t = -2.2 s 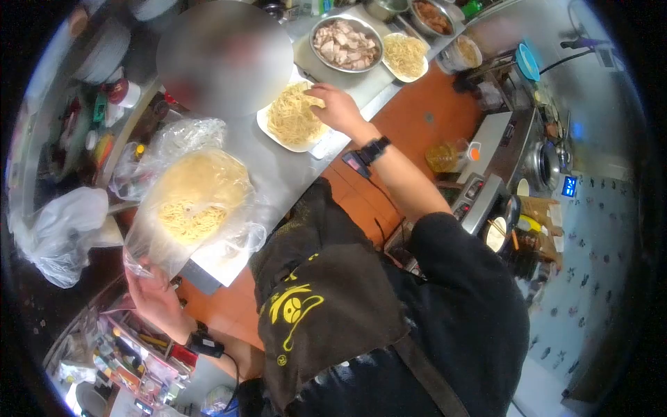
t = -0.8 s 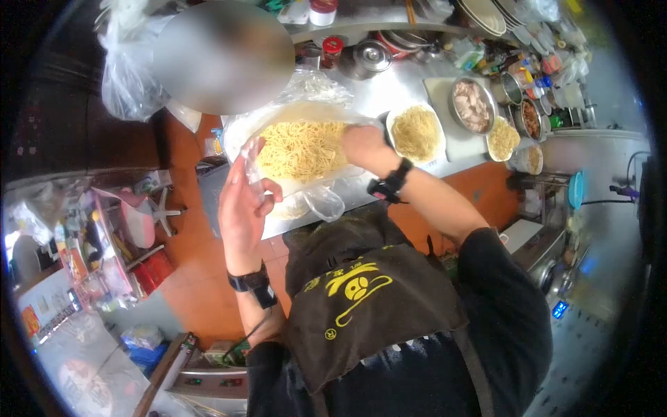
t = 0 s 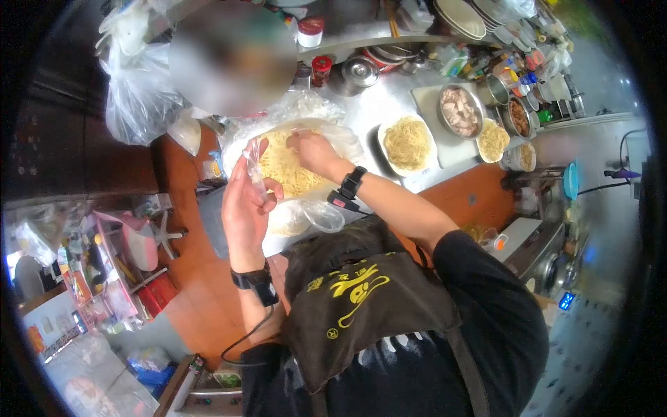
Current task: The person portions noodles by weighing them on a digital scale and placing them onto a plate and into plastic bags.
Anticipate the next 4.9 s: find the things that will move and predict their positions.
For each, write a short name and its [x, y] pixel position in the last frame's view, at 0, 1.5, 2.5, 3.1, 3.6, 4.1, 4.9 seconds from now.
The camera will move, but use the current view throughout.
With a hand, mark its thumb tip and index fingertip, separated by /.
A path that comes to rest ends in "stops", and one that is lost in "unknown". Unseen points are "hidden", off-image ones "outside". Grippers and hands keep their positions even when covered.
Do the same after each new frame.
clear plastic bag of noodles: [290, 164] [302, 167] [340, 155] [340, 157] [339, 157] [340, 158] [342, 162]
handful of noodles: [295, 149] [413, 106] [410, 140] hidden hidden hidden hidden
right hand: [301, 151]/[289, 142] [437, 113]/[413, 72] [418, 148]/[421, 125] [433, 151]/[431, 123] [423, 142]/[417, 132] [441, 143]/[438, 132] [425, 146]/[425, 137]

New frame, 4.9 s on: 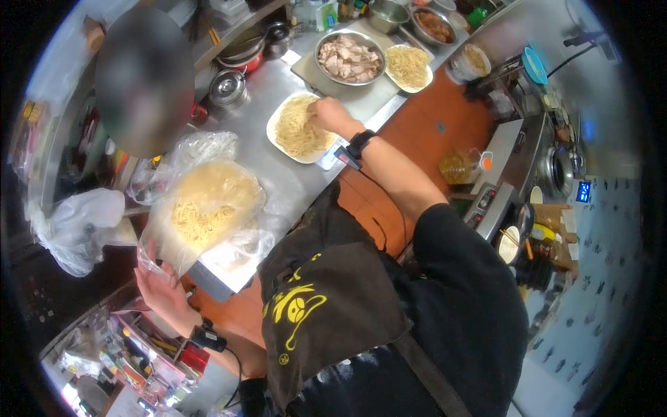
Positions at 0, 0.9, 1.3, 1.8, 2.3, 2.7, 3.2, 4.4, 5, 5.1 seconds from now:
clear plastic bag of noodles: [210, 208] [201, 213] [195, 219] [168, 238] [188, 214] [179, 221] [189, 219] [186, 216] [183, 224] [184, 226]
small pinch of noodles: [311, 117] [302, 107] [254, 126] [168, 242] hidden hidden hidden hidden hidden hidden
left hand: [135, 271]/[140, 246] [135, 271]/[139, 246] [132, 269]/[136, 241] [127, 272]/[132, 246] [135, 265]/[134, 244] [137, 267]/[131, 248] [141, 272]/[136, 250] [141, 273]/[135, 250] [156, 274]/[158, 268] [164, 274]/[167, 274]
right hand: [312, 123]/[309, 113] [311, 102]/[303, 98] [269, 115]/[259, 108] [174, 230]/[159, 224] [241, 182]/[241, 173] [218, 197]/[212, 194] [236, 206]/[236, 204] [279, 189]/[277, 187] [209, 208]/[211, 203] [198, 197]/[207, 193]

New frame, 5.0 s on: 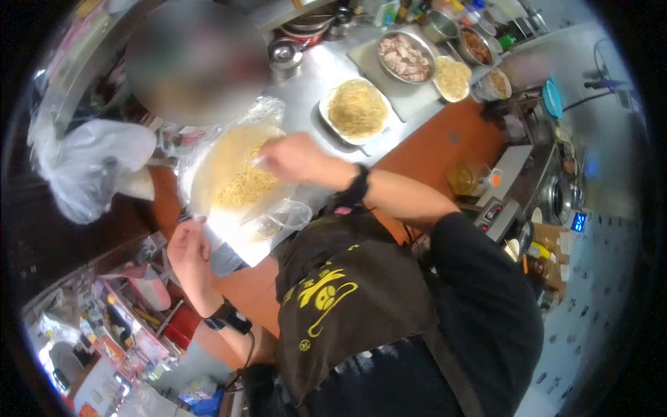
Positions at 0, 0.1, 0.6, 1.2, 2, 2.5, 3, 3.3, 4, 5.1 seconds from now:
clear plastic bag of noodles: [240, 172] [246, 172] [245, 179] [271, 158] [248, 172] [250, 190] [241, 177] [244, 175] [249, 176] [231, 186]
left hand: [194, 225]/[195, 219] [202, 228]/[204, 229] [168, 220]/[152, 203] [202, 179]/[183, 163] [189, 158]/[207, 174] [192, 197]/[202, 191] [201, 221]/[194, 216] [207, 193]/[199, 185] [216, 235]/[209, 229] [237, 176]/[242, 173]
right hand: [272, 161]/[274, 157] [274, 144]/[282, 143] [195, 169]/[209, 170] [209, 171]/[207, 156] [238, 222]/[234, 213] [205, 171]/[201, 169] [267, 139]/[259, 131] [261, 140]/[254, 132] [273, 116]/[277, 118] [211, 171]/[193, 148]

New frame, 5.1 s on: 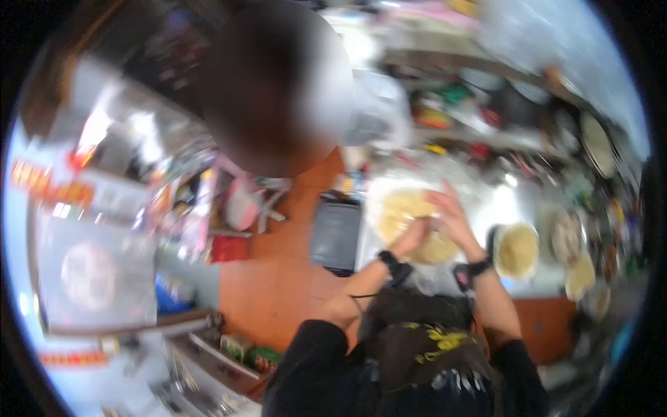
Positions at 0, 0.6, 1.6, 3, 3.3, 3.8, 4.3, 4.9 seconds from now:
clear plastic bag of noodles: [415, 224] [424, 221] [424, 225] [432, 229] stops
white square plate of noodles: [516, 251] [516, 251] [516, 251] [516, 251] [518, 255] [519, 259] [527, 290] [548, 329]
left hand: [432, 224]/[435, 225] [441, 221]/[442, 222] [420, 249]/[416, 234] [497, 267]/[493, 266] [499, 265]/[494, 255] [500, 270]/[497, 261] [504, 298]/[506, 288] [532, 329]/[537, 319]
right hand: [436, 210]/[438, 183] [452, 236]/[449, 242] [448, 225]/[450, 224] [542, 275]/[539, 271] [536, 273]/[533, 267] [534, 278]/[532, 271] [536, 314]/[536, 306] [544, 354]/[547, 346]

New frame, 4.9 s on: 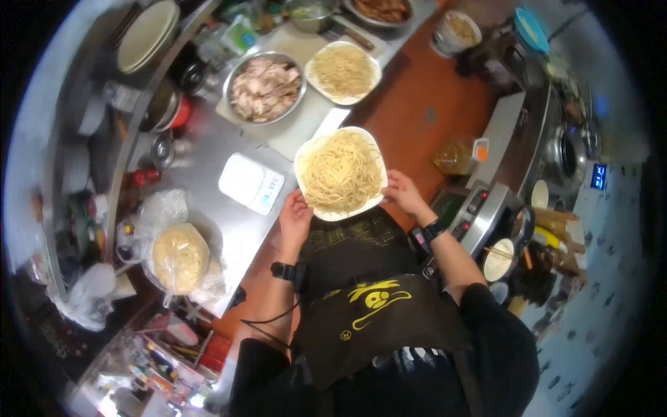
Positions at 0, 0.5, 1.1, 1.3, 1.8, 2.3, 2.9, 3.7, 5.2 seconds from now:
white square plate of noodles: [341, 173] [466, 150] [550, 155] [557, 162] [564, 167] [570, 148] [574, 151] [579, 159] [570, 170]
cream round bowl: [540, 195] [540, 195] [540, 195] [540, 195] [540, 195] [540, 196] [576, 215] [560, 214] [550, 197]
left hand: [312, 208]/[305, 193] [423, 160]/[424, 140] [532, 132]/[537, 131] [541, 137]/[545, 137] [554, 142]/[555, 146] [567, 126]/[568, 132] [570, 130]/[570, 133] [576, 137]/[575, 139] [569, 146]/[568, 153]
right hand: [381, 189]/[376, 177] [477, 184]/[476, 173] [538, 180]/[537, 178] [545, 181]/[544, 180] [553, 186]/[550, 185] [521, 190]/[516, 192] [566, 222]/[564, 225] [551, 230]/[549, 231] [530, 189]/[525, 191]

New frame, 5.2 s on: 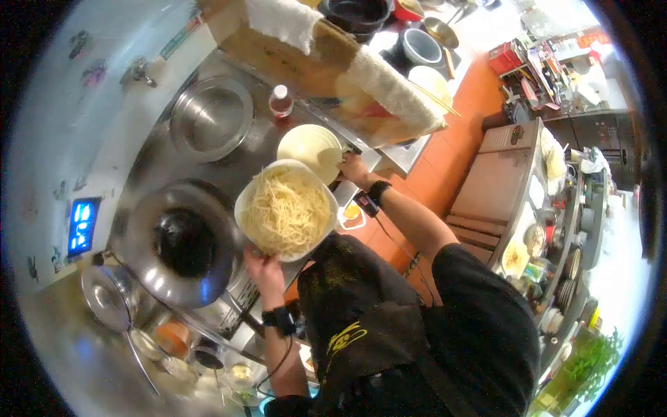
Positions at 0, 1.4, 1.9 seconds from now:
white square plate of noodles: [286, 210] [319, 140] [294, 168]
left hand: [277, 258]/[254, 243] [313, 177]/[297, 170] [302, 236]/[302, 239]
right hand: [337, 167]/[338, 163] [361, 151]/[360, 143] [387, 289]/[385, 286]

